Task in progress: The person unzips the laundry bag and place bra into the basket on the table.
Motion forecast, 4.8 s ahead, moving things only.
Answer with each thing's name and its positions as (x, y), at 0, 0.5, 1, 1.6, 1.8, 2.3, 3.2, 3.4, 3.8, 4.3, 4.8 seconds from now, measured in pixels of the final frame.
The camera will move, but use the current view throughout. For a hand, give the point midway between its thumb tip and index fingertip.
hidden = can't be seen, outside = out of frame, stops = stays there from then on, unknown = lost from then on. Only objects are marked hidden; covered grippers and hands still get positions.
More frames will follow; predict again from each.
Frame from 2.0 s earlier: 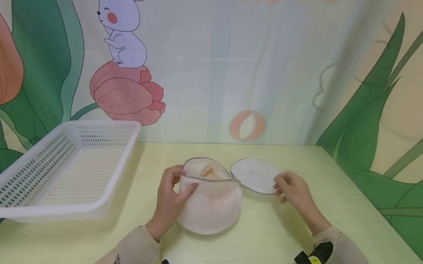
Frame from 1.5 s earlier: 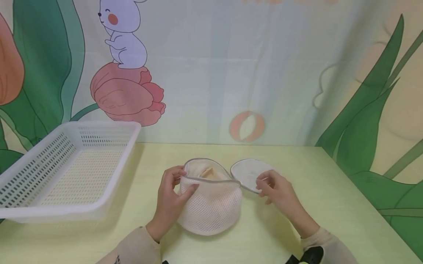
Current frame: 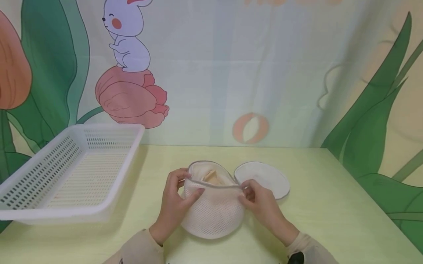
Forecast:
white mesh laundry bag: (213, 205) (212, 206) (212, 206) (211, 205) (212, 205) (211, 206) (212, 210) (212, 210) (211, 212) (211, 214) (211, 216)
left hand: (197, 179) (200, 179) (196, 170) (213, 150) (220, 161) (214, 174) (212, 191) (211, 193) (212, 190) (210, 186) (206, 191)

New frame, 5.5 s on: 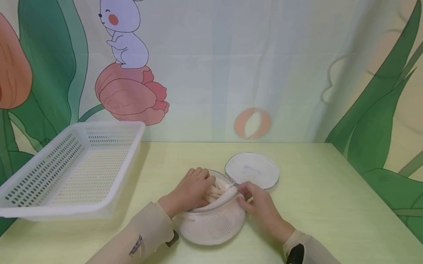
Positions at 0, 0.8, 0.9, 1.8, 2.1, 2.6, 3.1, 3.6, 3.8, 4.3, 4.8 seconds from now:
beige bra: (215, 192) (216, 191) (216, 191) (213, 190) (211, 188) (208, 185) (206, 181) (205, 175) (204, 173) (202, 165) (197, 156)
left hand: (210, 189) (213, 190) (212, 189) (208, 186) (206, 184) (200, 176) (197, 171) (192, 163) (190, 161) (185, 154) (179, 147)

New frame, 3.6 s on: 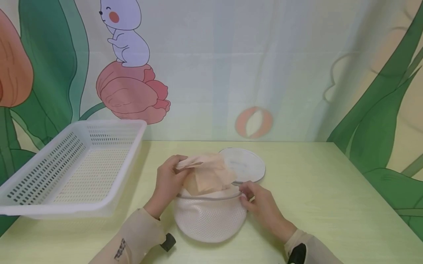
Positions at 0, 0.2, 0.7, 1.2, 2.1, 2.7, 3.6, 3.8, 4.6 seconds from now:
beige bra: (207, 175) (206, 173) (204, 165) (198, 156) (163, 135) (126, 133) (96, 161) (95, 168) (93, 182)
left hand: (193, 162) (191, 160) (186, 153) (180, 146) (149, 122) (120, 120) (102, 143) (104, 151) (105, 167)

